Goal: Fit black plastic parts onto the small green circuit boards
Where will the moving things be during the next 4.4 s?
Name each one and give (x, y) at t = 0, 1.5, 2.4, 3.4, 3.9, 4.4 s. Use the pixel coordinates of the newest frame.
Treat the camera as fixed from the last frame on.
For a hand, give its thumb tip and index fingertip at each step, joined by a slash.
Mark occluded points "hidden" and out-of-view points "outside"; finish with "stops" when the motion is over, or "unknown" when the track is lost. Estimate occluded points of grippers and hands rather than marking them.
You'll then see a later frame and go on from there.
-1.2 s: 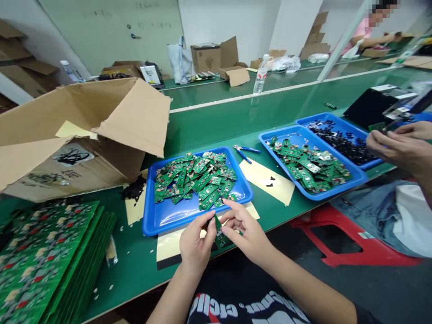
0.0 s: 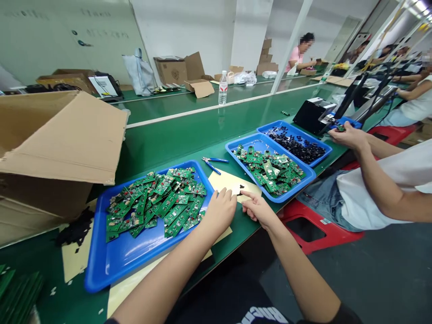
thin black adhesive strip: hidden (173, 308) (183, 293) (160, 289) (216, 256) (280, 218)
yellow backing sheet with black strips: (149, 283) (149, 283) (154, 304) outside (147, 296) (145, 309)
left hand: (233, 206)/(236, 201) outside outside (147, 323)/(154, 297) (157, 311)/(164, 291) (162, 263)/(165, 256)
right hand: (241, 201)/(239, 192) (201, 247)/(200, 245) outside (160, 278)/(167, 275) unknown

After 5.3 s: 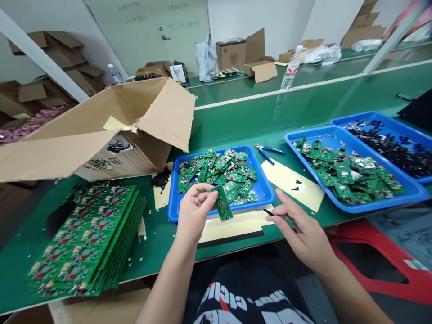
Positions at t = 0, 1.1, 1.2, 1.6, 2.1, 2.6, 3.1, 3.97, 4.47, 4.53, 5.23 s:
small green circuit board: (223, 204) (244, 234) (242, 232) (248, 232) (244, 233) (239, 238) (232, 230) (234, 240) (233, 241) (235, 229) (216, 209)
thin black adhesive strip: (271, 214) (262, 214) (261, 214) (264, 219) (263, 214) (255, 212) (251, 209) (295, 204) (248, 210) (248, 212) (282, 215)
left hand: (217, 192)/(212, 189) (241, 216)/(242, 207) (239, 214)/(241, 206) (241, 212)/(241, 204) (242, 216)/(242, 207) (244, 218)/(242, 213) (240, 210)/(239, 206) (246, 227)/(240, 222) (243, 223)/(236, 222) (241, 222)/(236, 221) (220, 215)/(223, 202)
right hand: (277, 219)/(273, 197) (249, 216)/(246, 220) (251, 214)/(246, 218) (251, 215)/(248, 221) (251, 212)/(248, 216) (251, 208)/(240, 196) (245, 215)/(239, 208) (250, 219)/(249, 223) (250, 214)/(237, 201) (251, 214)/(237, 200) unknown

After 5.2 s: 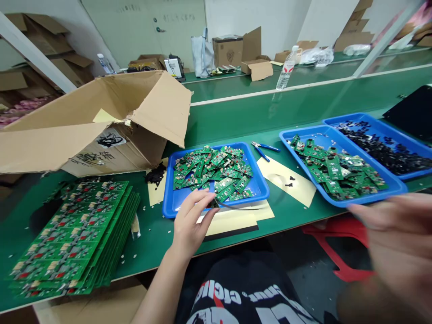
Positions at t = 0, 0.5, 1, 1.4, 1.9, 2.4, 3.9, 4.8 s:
small green circuit board: (212, 204) (229, 211) (227, 215) (227, 213) (224, 207) (228, 213) (219, 214) (227, 212)
thin black adhesive strip: (277, 209) (236, 216) (232, 220) (250, 216) (233, 219) (253, 216) (230, 204) (284, 202)
left hand: (216, 210)/(219, 197) (226, 221)/(234, 214) (228, 223)/(225, 211) (226, 224)/(222, 213) (225, 218)/(225, 211) (226, 223)/(226, 213) (213, 212)/(216, 200) (235, 217)/(235, 205)

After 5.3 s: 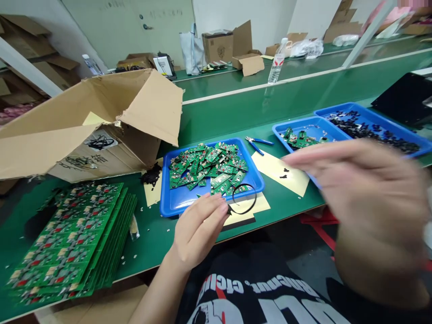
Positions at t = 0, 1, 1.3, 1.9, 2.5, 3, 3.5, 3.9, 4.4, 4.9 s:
small green circuit board: (225, 208) (220, 208) (219, 206) (220, 202) (231, 210) (243, 209) hidden hidden hidden hidden
small green circuit board: hidden hidden hidden hidden hidden hidden hidden hidden (214, 189) (222, 211)
thin black adhesive strip: (244, 198) (225, 211) (243, 211) (234, 206) (253, 185) (255, 203) (367, 148) (359, 152) (243, 191) (235, 195)
left hand: (222, 218)/(228, 207) (219, 216)/(215, 203) (221, 214)/(219, 197) (221, 208)/(224, 194) (224, 203)/(222, 191) (236, 198)/(235, 191) (214, 201)/(215, 194) (215, 188)/(214, 184) (212, 198)/(203, 197) (223, 209)/(221, 211)
right hand: (335, 166)/(315, 173) (226, 215)/(228, 214) (225, 209)/(226, 214) (228, 204)/(227, 214) (248, 191)/(247, 183) (248, 216)/(250, 201) (347, 152)/(365, 144) (349, 152)/(353, 143) (235, 197)/(233, 186) (228, 198)/(223, 191)

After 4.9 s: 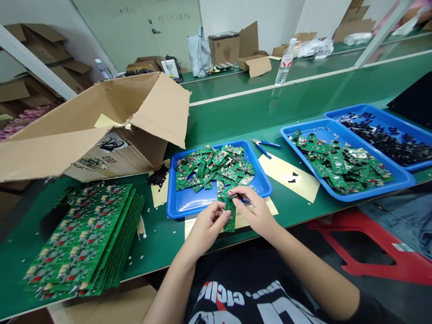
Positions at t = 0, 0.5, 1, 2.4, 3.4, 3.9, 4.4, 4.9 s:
small green circuit board: (229, 214) (226, 215) (235, 219) stops
thin black adhesive strip: (243, 199) (269, 177) (260, 186) (248, 189) (258, 183) (255, 184) (245, 199) (243, 200)
left hand: (230, 213)/(228, 215) (228, 209)/(224, 214) (238, 211)/(232, 205) (237, 204)/(238, 200) (238, 205)/(241, 200) (237, 204)/(240, 198) (236, 204)/(241, 201) (234, 203)/(241, 202)
right hand: (236, 201)/(230, 194) (247, 198)/(242, 202) (244, 205)/(233, 204) (243, 206)/(234, 204) (240, 203)/(235, 206) (242, 203)/(232, 205) (242, 202)/(229, 191) (239, 201)/(226, 190)

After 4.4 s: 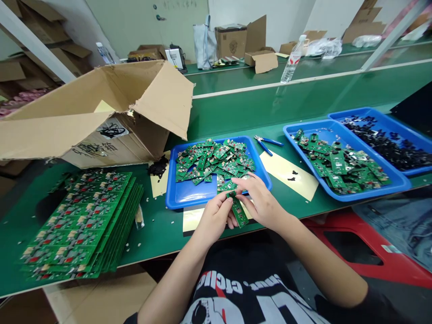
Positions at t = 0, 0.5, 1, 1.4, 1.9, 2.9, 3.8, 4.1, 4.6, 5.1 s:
small green circuit board: (238, 210) (237, 210) (232, 211) (231, 220) (227, 223) (234, 203) (232, 201) (231, 201) stops
thin black adhesive strip: (246, 193) (244, 193) (245, 193) (238, 199) (257, 184) (250, 196) (246, 211) (254, 210) (237, 207) (237, 203)
left hand: (236, 197)/(241, 195) (234, 196)/(240, 196) (231, 194)/(236, 204) (237, 202)/(241, 215) (229, 205)/(240, 214) (231, 212)/(240, 196) (236, 207)/(237, 194) (234, 208)/(237, 194) (229, 208)/(229, 189) (233, 212)/(232, 191)
right hand: (242, 195)/(230, 184) (239, 194)/(227, 182) (243, 191)/(228, 182) (241, 197)/(225, 187) (288, 166)/(291, 150) (244, 198)/(243, 203) (250, 217)/(242, 209) (275, 200)/(266, 184) (241, 210)/(237, 208) (234, 203)/(229, 202)

